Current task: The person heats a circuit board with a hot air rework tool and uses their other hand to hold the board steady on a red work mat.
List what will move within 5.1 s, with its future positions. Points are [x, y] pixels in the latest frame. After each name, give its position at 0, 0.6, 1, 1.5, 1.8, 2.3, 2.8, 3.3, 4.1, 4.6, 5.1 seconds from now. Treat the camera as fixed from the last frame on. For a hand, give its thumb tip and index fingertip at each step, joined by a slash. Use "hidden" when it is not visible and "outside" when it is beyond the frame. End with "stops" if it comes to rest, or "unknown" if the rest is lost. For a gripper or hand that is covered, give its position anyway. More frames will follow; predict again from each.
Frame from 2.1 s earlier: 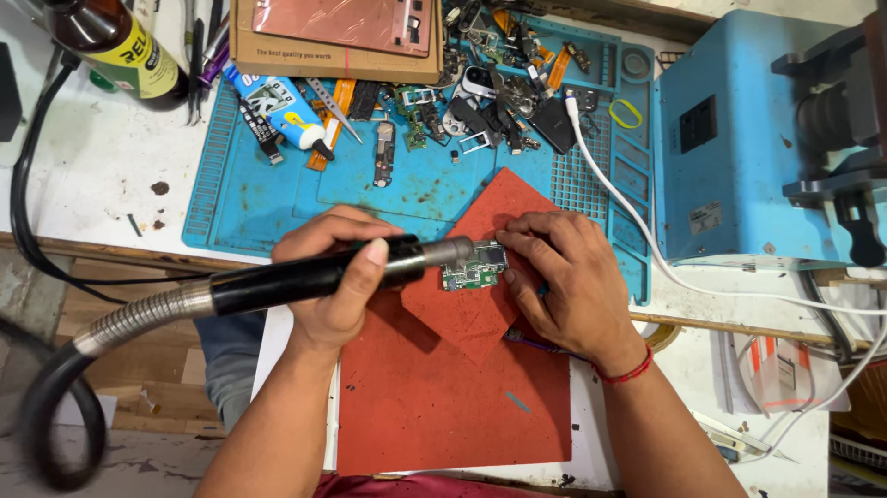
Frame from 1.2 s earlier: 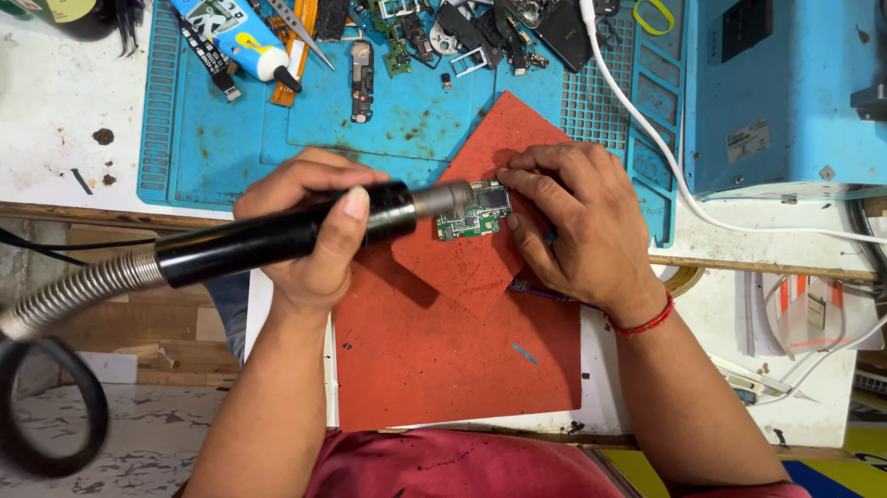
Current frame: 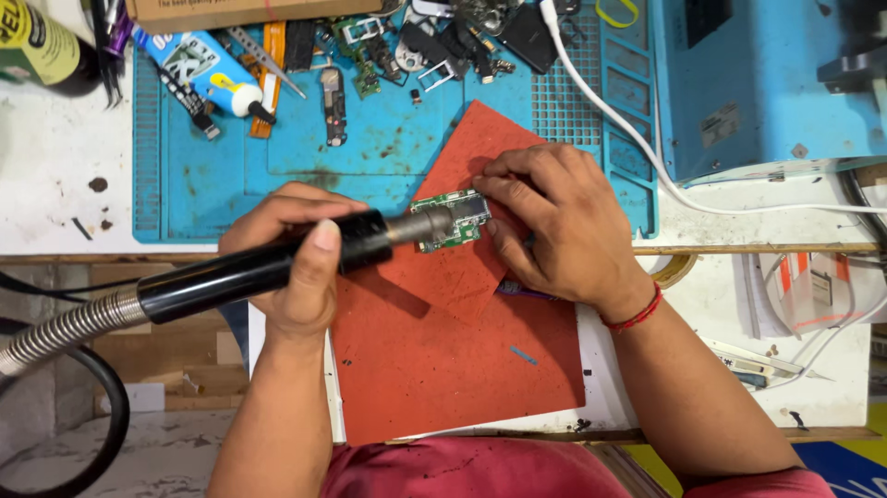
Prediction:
black hot air rework wand: [244, 274] [245, 274] [245, 275] [254, 278] [254, 269] [261, 275] [266, 275] [260, 277] stops
left hand: [326, 226]/[335, 214] [331, 224]/[337, 212] [338, 232]/[344, 220] [345, 234]/[347, 218] [341, 217]/[342, 206] [349, 230]/[348, 217] [355, 238]/[356, 222] [350, 243]/[357, 228] [339, 225]/[339, 213] [328, 216]/[335, 207] [343, 229]/[347, 217]

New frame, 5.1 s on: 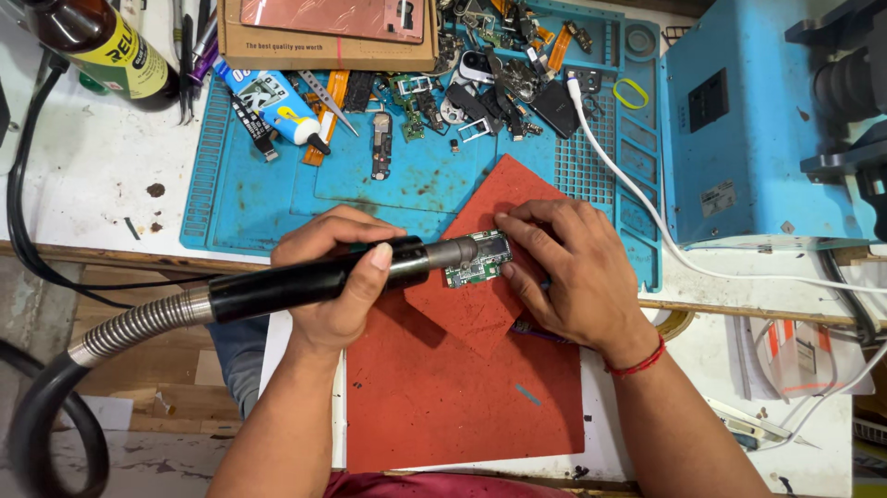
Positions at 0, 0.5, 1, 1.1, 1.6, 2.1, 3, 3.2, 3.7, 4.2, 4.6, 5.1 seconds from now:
left hand: [385, 250]/[386, 239] [387, 260]/[388, 249] [396, 265]/[396, 251] [389, 251]/[388, 241] [383, 248]/[381, 235] [387, 262]/[388, 247] [392, 262]/[392, 248] [397, 265]/[397, 251] [376, 247]/[378, 237] [383, 263]/[388, 251] [388, 249]/[386, 238] [378, 258]/[383, 250]

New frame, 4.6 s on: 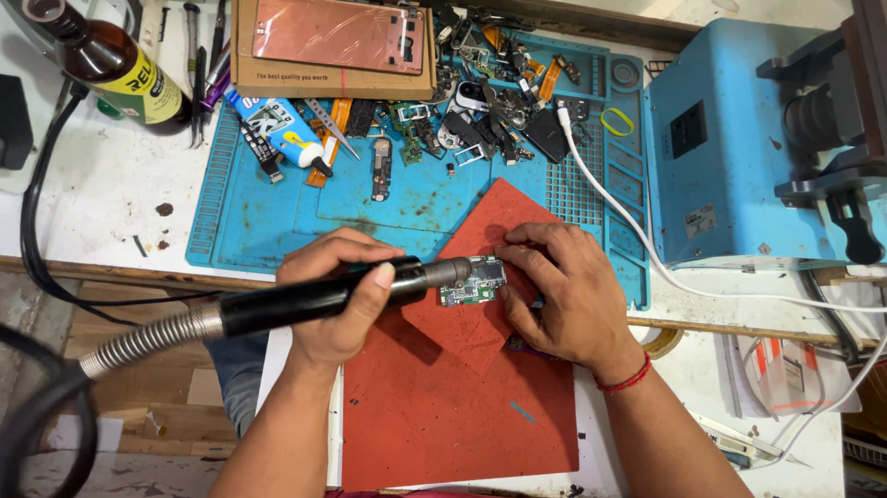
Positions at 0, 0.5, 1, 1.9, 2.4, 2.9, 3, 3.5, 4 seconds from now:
black hot air rework wand: [304, 302] [302, 301] [312, 303] [269, 280] [293, 316] [295, 321] [296, 319] [302, 319] [308, 322]
left hand: [388, 268]/[387, 258] [379, 277]/[383, 269] [386, 277]/[389, 265] [357, 255]/[361, 236] [379, 287]/[379, 275] [384, 294]/[386, 285] [384, 287]/[383, 277] stops
right hand: [508, 289]/[501, 252] [505, 300]/[500, 257] [503, 296]/[500, 255] [505, 269]/[503, 227] [506, 294]/[501, 255] [505, 302]/[502, 261] stops

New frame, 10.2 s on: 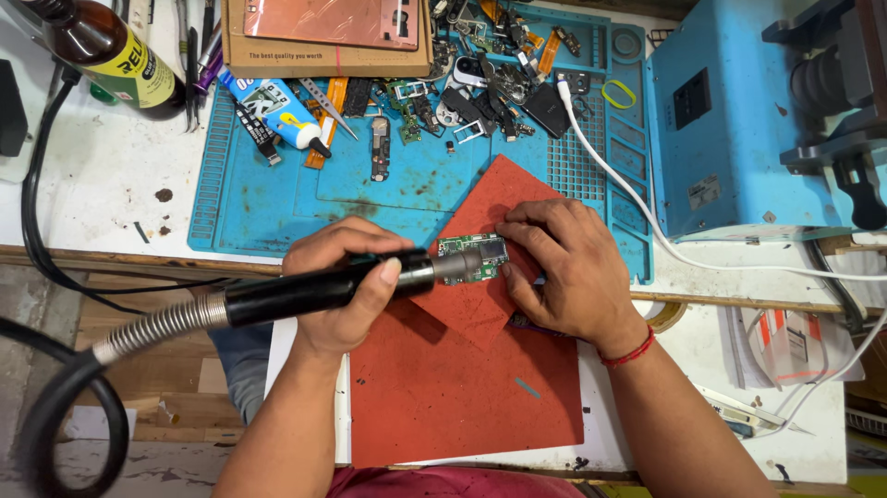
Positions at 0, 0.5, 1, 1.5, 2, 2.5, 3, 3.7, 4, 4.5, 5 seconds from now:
black hot air rework wand: [309, 292] [302, 290] [297, 296] [290, 291] [293, 292] [302, 296] stops

